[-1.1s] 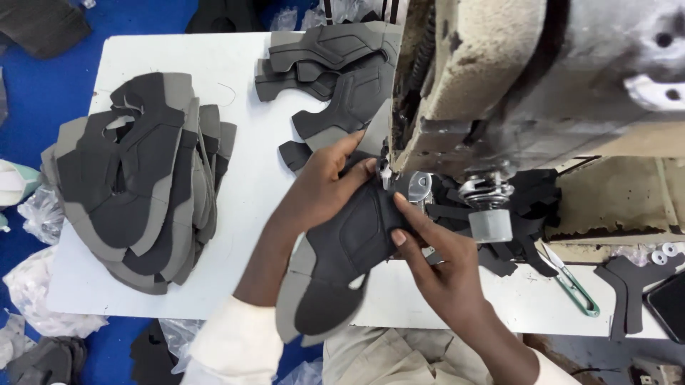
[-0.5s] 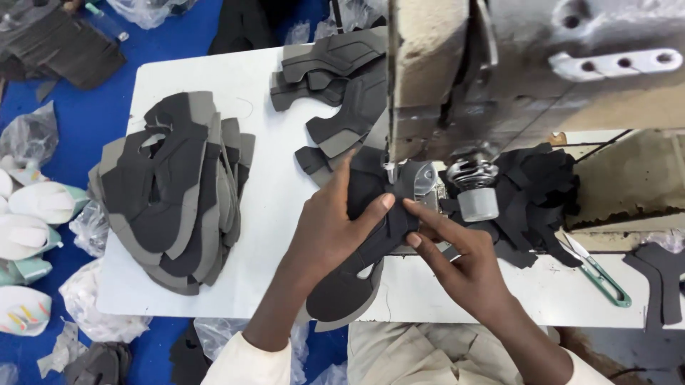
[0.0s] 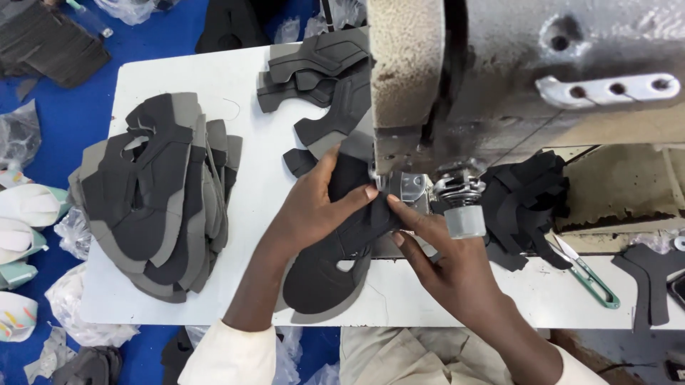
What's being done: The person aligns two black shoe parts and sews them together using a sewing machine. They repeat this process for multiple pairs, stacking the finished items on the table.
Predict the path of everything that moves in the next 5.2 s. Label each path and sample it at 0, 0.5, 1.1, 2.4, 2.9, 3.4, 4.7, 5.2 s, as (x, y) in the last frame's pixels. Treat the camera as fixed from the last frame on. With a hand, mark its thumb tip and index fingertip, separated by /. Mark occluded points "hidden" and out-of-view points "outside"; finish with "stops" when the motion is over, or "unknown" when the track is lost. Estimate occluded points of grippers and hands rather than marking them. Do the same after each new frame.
black and grey shoe upper: (351, 222) (344, 211) (342, 206) (386, 243) (383, 237) (375, 224) (433, 212) (409, 194)
left hand: (374, 190)/(349, 144) (372, 169)/(344, 119) (376, 167)/(349, 112) (346, 189)/(328, 165) (342, 182)/(320, 160) (344, 161)/(332, 133) (382, 257)/(365, 224) (382, 229)/(365, 200)
right hand: (400, 242)/(395, 197) (403, 239)/(390, 196) (414, 274)/(407, 247) unknown

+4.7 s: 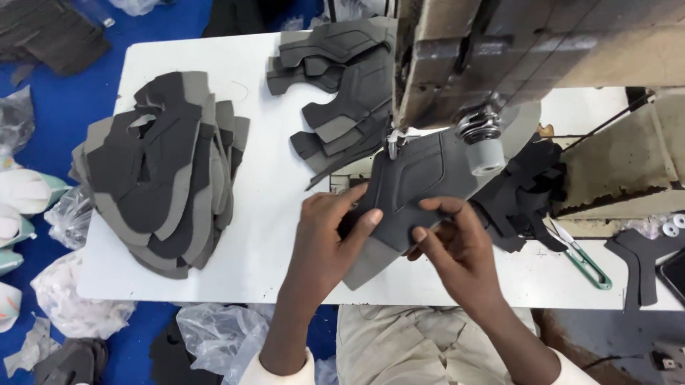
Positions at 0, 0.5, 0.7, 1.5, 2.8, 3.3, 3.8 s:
black and grey shoe upper: (430, 176) (409, 160) (404, 151) (397, 145) (421, 154) (422, 155) (426, 147)
left hand: (381, 215)/(366, 187) (382, 189)/(367, 163) (384, 172)/(365, 146) (357, 171)/(348, 163) (376, 148)/(371, 118) (370, 139)/(374, 112) (369, 141)/(376, 120)
right hand: (417, 232)/(426, 203) (415, 205)/(421, 182) (414, 186)/(418, 167) (405, 165)/(413, 159) (434, 180)/(431, 169) (606, 229)/(620, 212) unknown

